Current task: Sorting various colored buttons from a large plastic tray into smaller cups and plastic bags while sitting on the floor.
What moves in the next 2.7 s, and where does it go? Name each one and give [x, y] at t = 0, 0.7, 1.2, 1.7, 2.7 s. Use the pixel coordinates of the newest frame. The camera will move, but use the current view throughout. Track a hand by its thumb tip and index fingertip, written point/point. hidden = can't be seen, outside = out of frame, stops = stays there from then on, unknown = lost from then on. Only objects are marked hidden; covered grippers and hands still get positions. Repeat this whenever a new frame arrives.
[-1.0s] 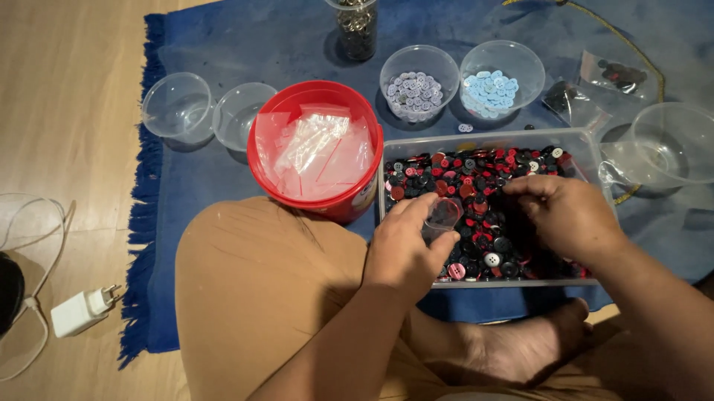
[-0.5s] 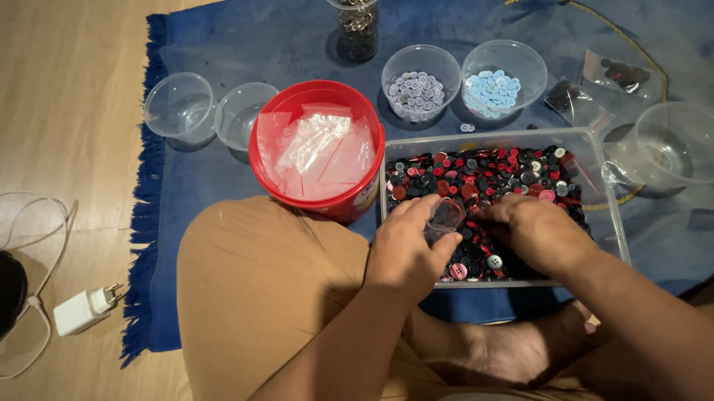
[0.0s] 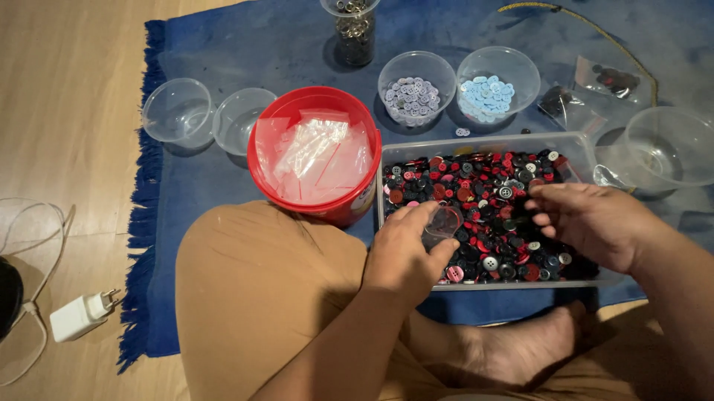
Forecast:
dark red button: [537, 185] [515, 190] [520, 195] hidden hidden
right hand: [545, 190]/[534, 193] [526, 197]/[524, 187] [536, 210]/[527, 204] [492, 243]/[475, 217] [486, 215]/[474, 214]

